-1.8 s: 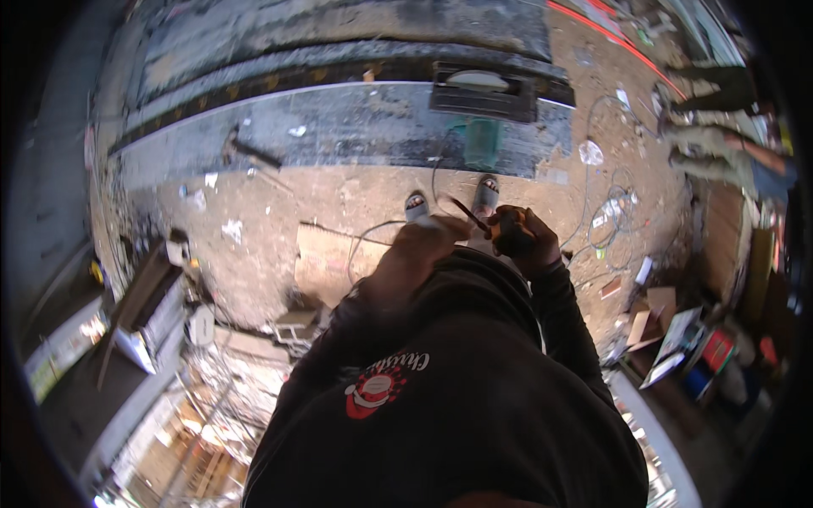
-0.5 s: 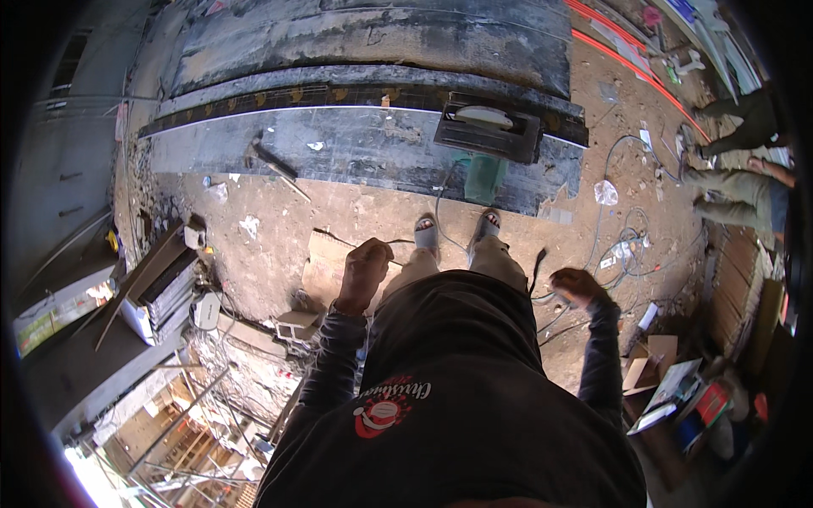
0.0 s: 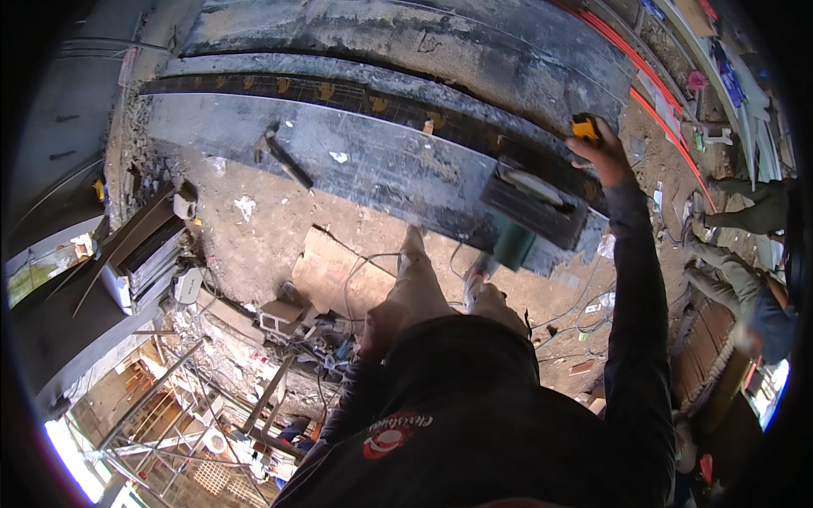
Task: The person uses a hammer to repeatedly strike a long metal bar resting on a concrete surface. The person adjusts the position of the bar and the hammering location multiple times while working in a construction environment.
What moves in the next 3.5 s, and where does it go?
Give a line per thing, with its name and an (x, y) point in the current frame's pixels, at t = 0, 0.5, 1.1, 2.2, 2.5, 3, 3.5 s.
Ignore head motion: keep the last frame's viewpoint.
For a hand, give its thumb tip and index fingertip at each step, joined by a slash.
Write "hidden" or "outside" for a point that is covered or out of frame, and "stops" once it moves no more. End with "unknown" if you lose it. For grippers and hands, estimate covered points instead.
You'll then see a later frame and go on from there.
black and orange tape measure: (584, 130) (493, 69) stops
left hand: (398, 311)/(401, 311) (376, 281)/(376, 282) (422, 243)/(425, 236) (437, 323)/(440, 310) (435, 335)/(435, 322) (439, 304)/(441, 294) (500, 268)/(482, 234)
right hand: (569, 144)/(574, 122) (491, 77)/(503, 61) (430, 247)/(430, 221) (523, 354)/(522, 346) (510, 333)/(510, 326) (512, 337)/(512, 330) (558, 282)/(560, 273)

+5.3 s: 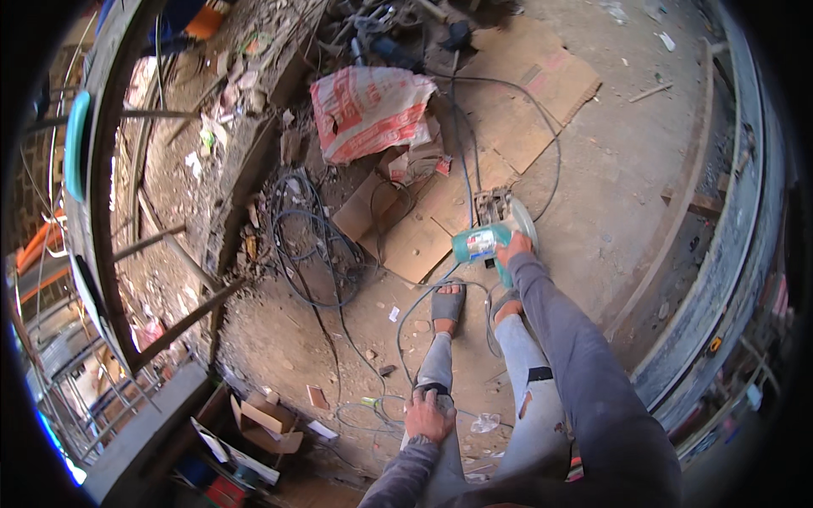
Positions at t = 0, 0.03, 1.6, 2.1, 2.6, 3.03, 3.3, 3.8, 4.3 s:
green circular saw: (498, 236) (495, 231) (489, 218) stops
left hand: (453, 409)/(433, 389) (453, 410)/(434, 392) (414, 407)/(416, 400) (405, 399)/(411, 384) (406, 376)/(412, 362) (420, 432)/(426, 418) (402, 451)/(409, 439) outside outside
right hand: (496, 246)/(511, 239) (495, 240)/(509, 234) (480, 468)/(479, 465) (512, 470)/(511, 465) (507, 476)/(509, 468) (518, 476)/(520, 469) (529, 474)/(531, 466) (605, 488)/(608, 475) outside

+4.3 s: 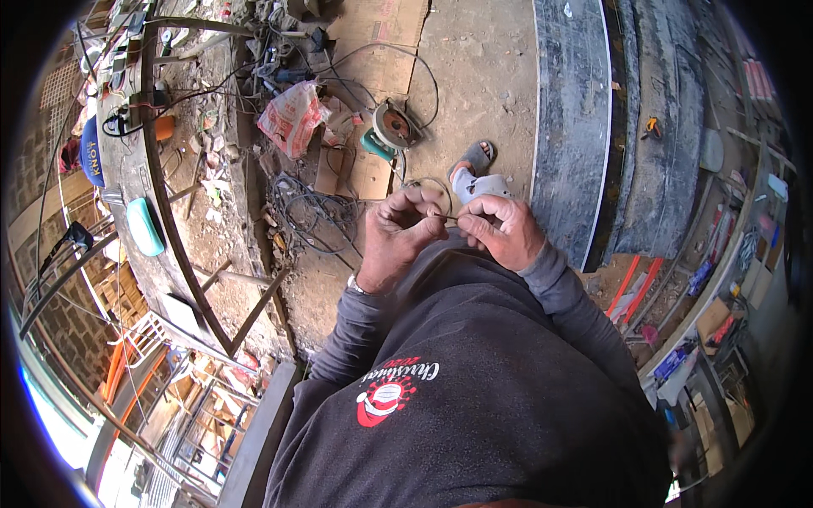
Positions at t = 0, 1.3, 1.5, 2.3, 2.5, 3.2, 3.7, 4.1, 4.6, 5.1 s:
claw hammer: hidden outside outside (516, 122) (506, 122) (482, 98) stops
long black strip with yellow crocodile logos: (622, 114) (622, 114) (622, 114) (619, 143) (614, 158) (607, 160) (585, 156) stops
left hand: (443, 216)/(441, 207) outside outside (602, 133)/(624, 154) (598, 150)/(622, 171) (597, 153)/(617, 170) (573, 146)/(596, 164) stops
right hand: (463, 218)/(464, 222) outside outside (485, 97)/(467, 94) (480, 85)/(462, 80) (464, 69)/(451, 62) stops

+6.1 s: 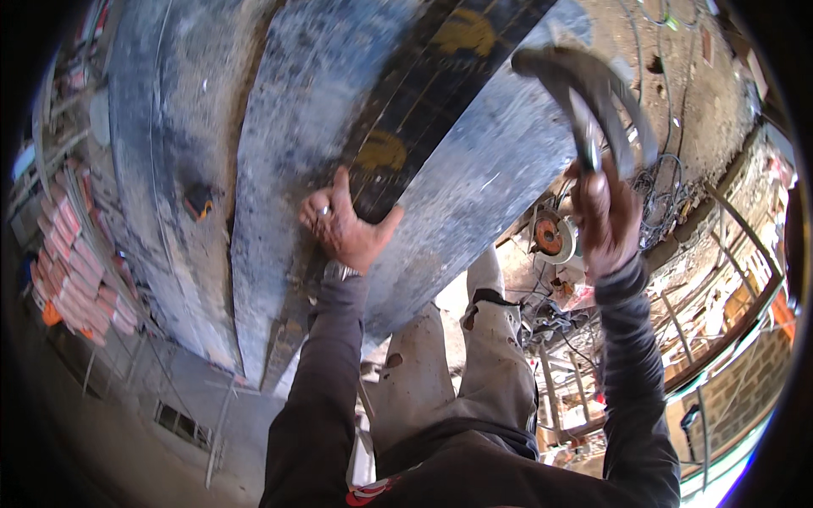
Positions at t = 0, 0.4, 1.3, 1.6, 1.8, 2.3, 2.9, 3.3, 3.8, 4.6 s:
claw hammer: (584, 108) (533, 85) (532, 95) (533, 89) (527, 81) (527, 82) (540, 81) (554, 78) (717, 225) (532, 92)
long black strip with yellow crocodile logos: (371, 188) (373, 198) (348, 217) (348, 217) (348, 217) (348, 217) (359, 203) (352, 204) stops
left hand: (387, 207)/(341, 169) (401, 208)/(350, 167) (363, 198)/(371, 179) (418, 65)/(415, 51) (436, 52)/(434, 47) (460, 59)/(451, 56) (483, 69)/(468, 63) (479, 65)/(464, 63) (478, 63)/(465, 63) (473, 60)/(461, 63)
right hand: (592, 180)/(575, 178) (551, 135)/(552, 158) (545, 129)/(546, 158) (550, 127)/(550, 153) (546, 131)/(544, 158) (549, 136)/(541, 168) (568, 155)/(562, 174) (565, 157)/(567, 168) (608, 262)/(590, 209) (538, 151)/(546, 149)

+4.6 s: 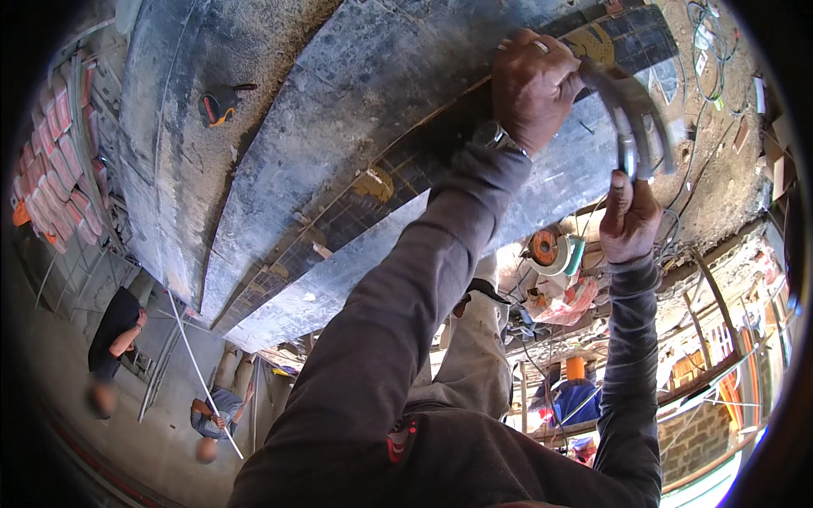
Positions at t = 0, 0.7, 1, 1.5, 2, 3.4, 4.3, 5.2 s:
claw hammer: (625, 121) (681, 126) (660, 205) (606, 215) (603, 219) (615, 217) (613, 198) (648, 132)
long black strip with yellow crocodile logos: (409, 155) (403, 157) (417, 153) (503, 73) (492, 74) (418, 141) (412, 156) (416, 157)
left hand: (586, 70)/(576, 67) (584, 88)/(576, 63) (551, 55)/(579, 44) (559, 106)/(574, 41) (561, 115)/(564, 45) (571, 111)/(561, 35) (558, 115)/(542, 32) (565, 113)/(543, 34)
right hand: (616, 172)/(614, 171) (653, 196)/(635, 203) (631, 249)/(585, 253) (584, 254)/(547, 264) (582, 255)/(545, 261) (596, 253)/(561, 252) (600, 246)/(575, 261) (633, 210)/(627, 213)

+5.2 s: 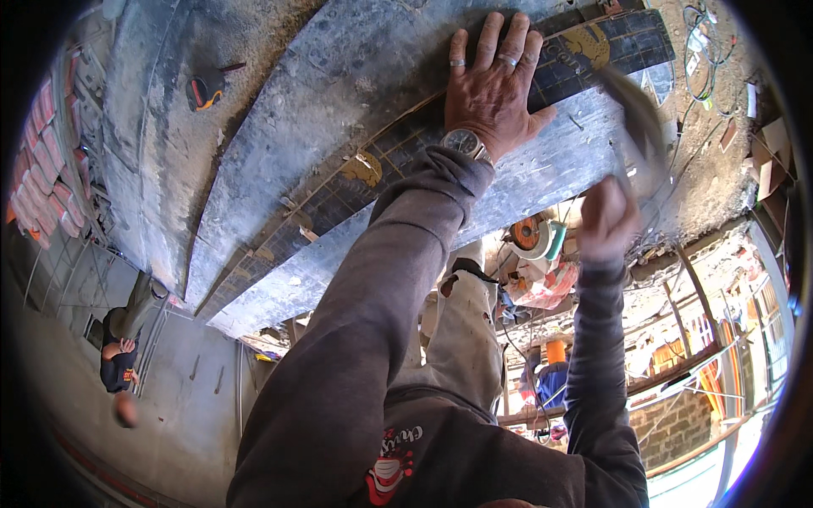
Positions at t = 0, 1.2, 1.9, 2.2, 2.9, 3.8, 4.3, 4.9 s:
claw hammer: (631, 127) (691, 178) (629, 122) (602, 107) (568, 266) (589, 269) (598, 253) hidden
long black strip with yellow crocodile logos: (404, 142) (399, 141) (402, 139) (403, 141) (398, 135) (324, 190) (277, 240) (277, 240)
left hand: (551, 105)/(535, 30) (550, 101)/(531, 28) (553, 103)/(532, 27) (549, 105)/(533, 37) (545, 108)/(565, 61) (485, 142)/(445, 84) (410, 329)/(411, 326) (455, 354)/(458, 344)
right hand: (614, 199)/(607, 202) (621, 182)/(599, 189) (610, 176)/(595, 183) (604, 162)/(591, 180) (545, 289)/(558, 267) (588, 286)/(593, 300) (601, 276)/(611, 289) (555, 175)/(576, 185)

